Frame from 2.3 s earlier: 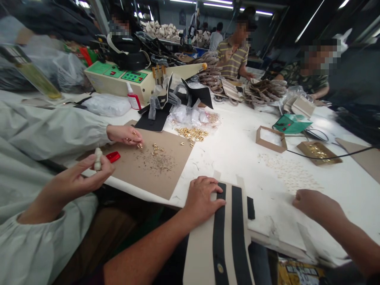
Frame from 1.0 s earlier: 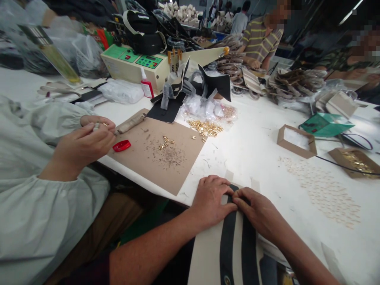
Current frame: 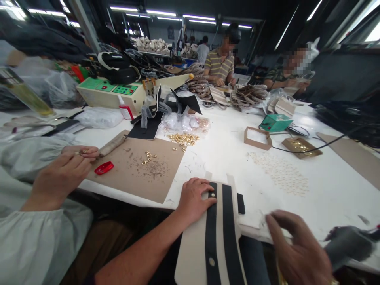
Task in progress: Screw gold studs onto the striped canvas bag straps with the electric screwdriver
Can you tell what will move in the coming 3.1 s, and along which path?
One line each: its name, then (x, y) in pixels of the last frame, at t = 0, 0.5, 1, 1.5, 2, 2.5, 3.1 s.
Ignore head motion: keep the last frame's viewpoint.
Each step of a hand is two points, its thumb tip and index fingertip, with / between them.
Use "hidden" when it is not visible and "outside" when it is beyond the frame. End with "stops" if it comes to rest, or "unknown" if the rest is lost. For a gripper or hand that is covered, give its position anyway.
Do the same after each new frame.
beige canvas bag panel with black straps: (213, 236) (210, 224) (213, 230) stops
gray electric screwdriver: (347, 245) (312, 215) (282, 191) (244, 168) (244, 168) (234, 167) (237, 167)

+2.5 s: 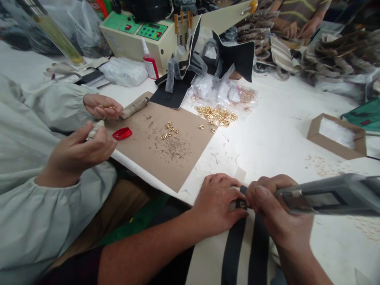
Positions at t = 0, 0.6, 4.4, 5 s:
beige canvas bag panel with black straps and black backing: (233, 59) (233, 59) (212, 188) (209, 201)
gray electric screwdriver: (321, 196) (338, 205) hidden hidden
left hand: (250, 214)/(247, 200) (247, 215)/(247, 200) (96, 144)/(99, 144) (131, 156)/(155, 152)
right hand: (255, 192)/(265, 201) (292, 200)/(282, 202) (280, 173)/(273, 164) (210, 133)/(211, 134)

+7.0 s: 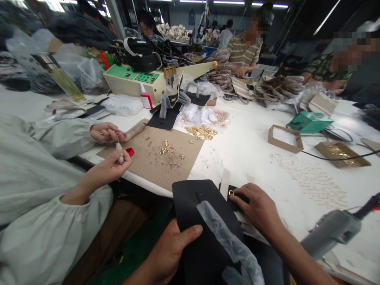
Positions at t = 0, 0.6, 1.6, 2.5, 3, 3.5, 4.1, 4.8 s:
beige canvas bag panel with black straps and black backing: (209, 233) (210, 232) (211, 234) (210, 242) (234, 260) (251, 272) (232, 239) (232, 232)
gold stud: (231, 192) (229, 193) (231, 194) (229, 194) (259, 225) hidden hidden hidden
left hand: (202, 228)/(207, 216) (204, 225)/(210, 217) (205, 227)/(210, 219) (208, 241)/(211, 224) outside/(246, 244) (239, 235)/(223, 200) (233, 197)/(231, 190) (230, 190)/(230, 183)
right hand: (231, 197)/(233, 196) (233, 195)/(230, 197) (235, 195)/(229, 194) (234, 196)/(230, 198) outside/(232, 224) (266, 238)/(244, 223) (240, 197)/(238, 192) (237, 191)/(239, 191)

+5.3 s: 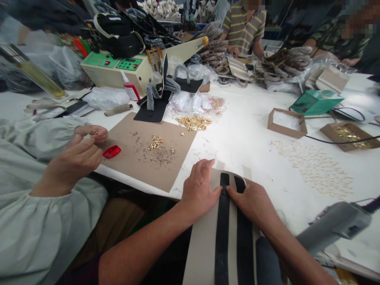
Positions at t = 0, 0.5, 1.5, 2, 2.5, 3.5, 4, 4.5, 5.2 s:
beige canvas bag panel with black straps and black backing: (222, 230) (226, 208) (227, 205) (225, 222) (224, 230) (224, 226) (223, 229) stops
gray electric screwdriver: (331, 228) (331, 228) (331, 228) (331, 228) (331, 228) (331, 228) (331, 228) (310, 209) (270, 172)
left hand: (220, 186)/(216, 164) (222, 185)/(224, 179) (225, 188)/(223, 179) (230, 198)/(226, 185) stops
right hand: (230, 185)/(231, 183) (252, 190)/(257, 171) (350, 199)/(343, 201) unknown

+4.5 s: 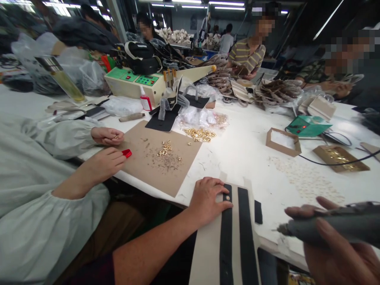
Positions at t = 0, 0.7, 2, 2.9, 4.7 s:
beige canvas bag panel with black straps and black backing: (227, 236) (225, 236) (226, 236) (229, 249) (211, 222)
gray electric screwdriver: (303, 215) (266, 178) (256, 173) (335, 263) hidden
left hand: (233, 207)/(229, 194) (235, 207)/(230, 194) (233, 204)/(229, 195) (196, 231)/(211, 223) (95, 157)/(102, 156)

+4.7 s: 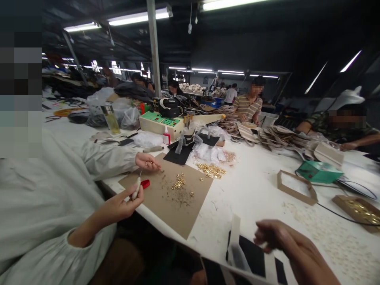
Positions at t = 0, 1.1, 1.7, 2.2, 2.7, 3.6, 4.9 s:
beige canvas bag panel with black straps and black backing: (232, 273) (215, 267) outside outside outside outside outside
left hand: (134, 185)/(140, 184) (199, 238)/(196, 227) (205, 254)/(200, 237) (202, 255)/(201, 244) (202, 256)/(202, 249) (204, 256)/(204, 246) outside/(198, 257)

